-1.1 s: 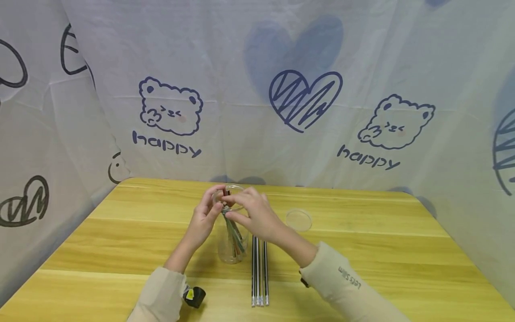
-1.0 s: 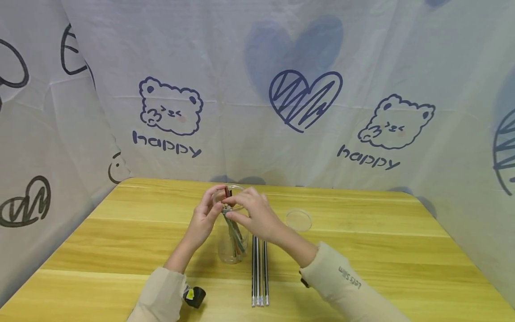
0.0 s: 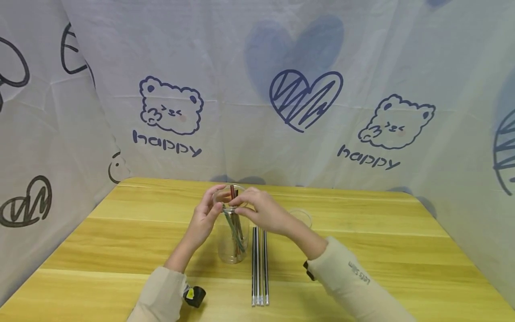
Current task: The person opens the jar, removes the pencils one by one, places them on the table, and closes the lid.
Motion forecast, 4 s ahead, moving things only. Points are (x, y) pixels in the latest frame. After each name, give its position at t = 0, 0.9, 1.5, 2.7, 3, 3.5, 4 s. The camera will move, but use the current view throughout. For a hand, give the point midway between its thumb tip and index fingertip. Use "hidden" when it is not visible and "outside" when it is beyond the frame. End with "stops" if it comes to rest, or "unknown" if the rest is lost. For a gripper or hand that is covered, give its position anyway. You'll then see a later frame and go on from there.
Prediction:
dark blue striped pencil: (238, 229) (242, 216) (255, 182) (293, 173) (294, 179) (289, 197) (284, 218)
right hand: (233, 206) (244, 182) (267, 159) (302, 159) (300, 166) (293, 184) (286, 199)

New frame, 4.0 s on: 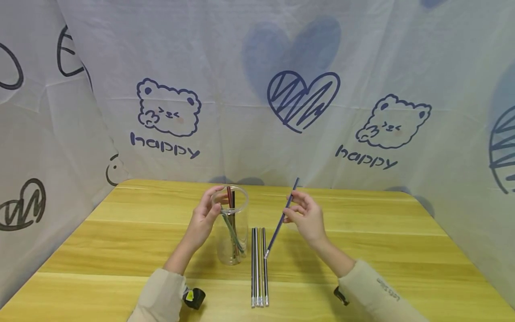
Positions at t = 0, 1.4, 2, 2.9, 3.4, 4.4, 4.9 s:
dark blue striped pencil: (282, 218) (271, 260) (270, 264) stops
right hand: (284, 199) (269, 234) (266, 242) (265, 242) (263, 226) (246, 194) (234, 199)

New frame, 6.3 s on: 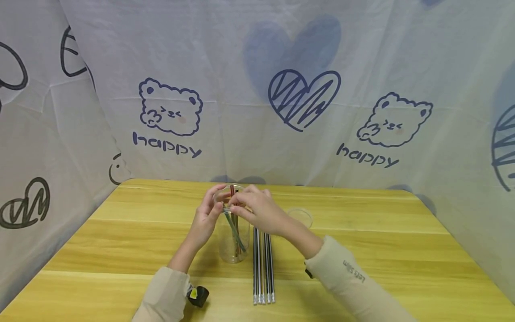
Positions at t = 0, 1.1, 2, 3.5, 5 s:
black striped pencil: (235, 230) (235, 207) (257, 183) (287, 183) (281, 221)
right hand: (230, 208) (243, 176) (273, 162) (298, 163) (282, 205)

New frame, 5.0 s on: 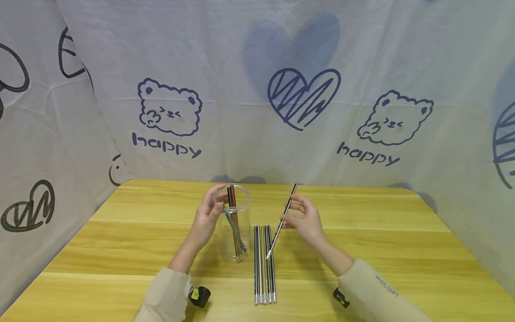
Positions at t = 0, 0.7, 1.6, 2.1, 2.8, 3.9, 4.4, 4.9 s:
black striped pencil: (282, 221) (277, 243) (277, 257) (276, 261) stops
right hand: (283, 204) (274, 222) (273, 234) (272, 239) (271, 242) (268, 219) (264, 201) (253, 188)

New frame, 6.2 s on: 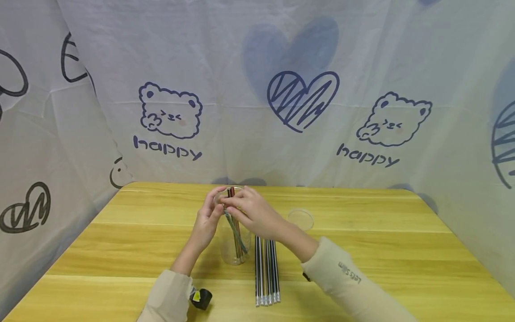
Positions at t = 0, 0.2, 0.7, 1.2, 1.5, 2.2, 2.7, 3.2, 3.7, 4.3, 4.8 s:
teal striped pencil: (236, 232) (237, 232) (237, 232) (238, 228) (239, 222) (251, 192) (267, 181) (277, 176) (286, 174) (290, 206) (289, 222)
right hand: (224, 203) (224, 203) (226, 202) (235, 198) (236, 189) (263, 165) (284, 159) (297, 155) (304, 157) (297, 182) (292, 202)

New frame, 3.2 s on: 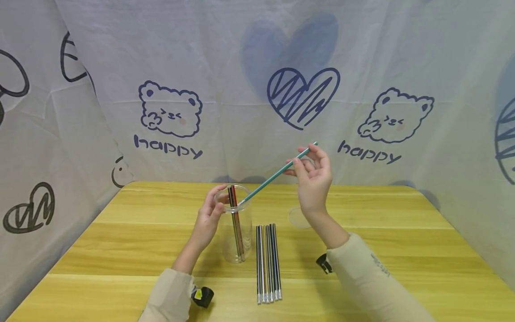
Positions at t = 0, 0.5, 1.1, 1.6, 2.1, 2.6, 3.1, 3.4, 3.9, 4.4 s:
teal striped pencil: (278, 174) (286, 173) (291, 204) (290, 220) (286, 232) (285, 245) (286, 249) (284, 252) (282, 257) (282, 260)
right hand: (297, 153) (304, 155) (298, 180) (292, 200) (286, 211) (282, 224) (281, 228) (280, 231) (277, 236) (276, 239)

